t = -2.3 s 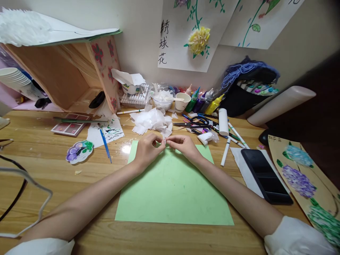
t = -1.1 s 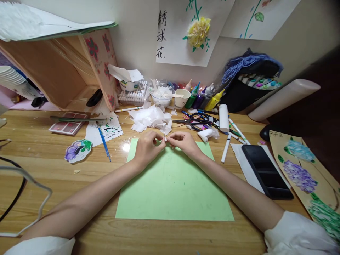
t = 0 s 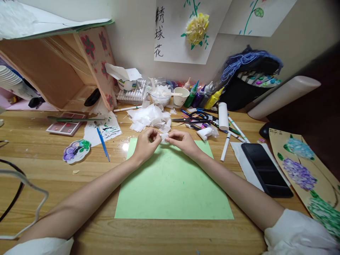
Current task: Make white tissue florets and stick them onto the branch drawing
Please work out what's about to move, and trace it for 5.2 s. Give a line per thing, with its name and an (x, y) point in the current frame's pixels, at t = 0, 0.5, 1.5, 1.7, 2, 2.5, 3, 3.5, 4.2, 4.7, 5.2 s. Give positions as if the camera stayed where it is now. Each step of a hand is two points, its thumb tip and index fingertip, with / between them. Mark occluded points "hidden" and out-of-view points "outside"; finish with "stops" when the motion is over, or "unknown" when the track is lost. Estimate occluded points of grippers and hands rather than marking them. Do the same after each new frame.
small white tissue piece: (164, 138) (166, 137) (166, 138) (166, 138) (166, 138) (166, 137) (166, 136) (168, 132) stops
left hand: (159, 135)/(159, 138) (165, 140)/(165, 138) (164, 140)/(163, 142) (165, 140)/(163, 142) (167, 142)/(167, 140) (163, 138)/(164, 140) (152, 132)/(150, 139) (163, 139)/(163, 136) (167, 142)/(167, 140) stops
right hand: (166, 139)/(167, 141) (167, 134)/(167, 142) (166, 140)/(164, 142) (166, 141)/(164, 142) (167, 139)/(166, 141) (167, 140)/(168, 143) (171, 137)/(172, 140) (172, 136)/(174, 140) (169, 137)/(170, 141) stops

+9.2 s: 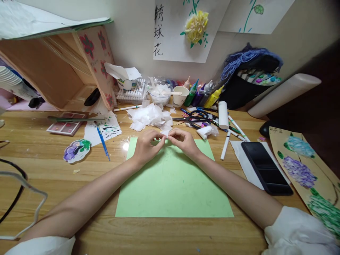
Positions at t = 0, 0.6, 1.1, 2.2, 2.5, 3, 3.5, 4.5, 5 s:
small white tissue piece: (166, 132) (165, 134) (165, 135) (165, 134) (165, 134) (166, 135) (164, 137) (158, 135) (166, 132)
left hand: (165, 138)/(166, 139) (164, 140)/(163, 143) (164, 140)/(163, 143) (165, 140)/(163, 143) (165, 140)/(164, 141) (162, 136)/(161, 139) (150, 128)/(151, 133) (150, 127)/(151, 133) (164, 137)/(163, 135)
right hand: (168, 137)/(168, 139) (166, 139)/(166, 142) (166, 140)/(167, 142) (167, 139)/(167, 141) (167, 138)/(168, 141) (167, 139)/(169, 142) (170, 138)/(171, 140) (164, 143)/(163, 144) (168, 134)/(170, 142)

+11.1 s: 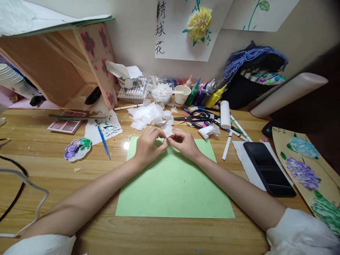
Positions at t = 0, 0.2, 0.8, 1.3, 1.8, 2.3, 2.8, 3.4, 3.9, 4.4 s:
left hand: (165, 139)/(164, 139) (164, 138)/(163, 139) (165, 139)/(165, 141) (164, 138)/(163, 140) (165, 139)/(163, 141) (166, 139)/(163, 141) (164, 139)/(163, 143) (164, 139)/(164, 143) (160, 135)/(160, 141) (155, 130)/(155, 134)
right hand: (168, 139)/(169, 143) (168, 139)/(170, 142) (167, 140)/(168, 144) (168, 139)/(170, 143) (167, 138)/(168, 138) (171, 135)/(171, 138) (169, 137)/(171, 140) (170, 136)/(170, 138) (174, 130)/(175, 133) (175, 129)/(173, 124)

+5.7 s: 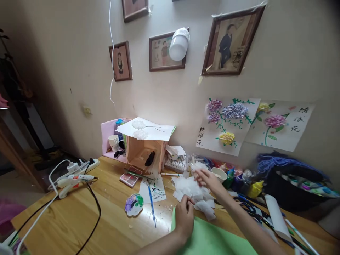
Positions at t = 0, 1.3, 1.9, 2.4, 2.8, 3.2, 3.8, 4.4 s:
branch drawing with white tissue flowers: (146, 130) (167, 146) outside outside outside outside outside outside
left hand: (190, 205)/(195, 207) (183, 212)/(190, 215) (169, 219)/(169, 220) unknown
right hand: (195, 172)/(193, 178) (208, 179)/(210, 179) outside outside (233, 208)/(229, 207) (225, 208)/(224, 208) (225, 198)/(225, 200) (227, 202)/(224, 196)

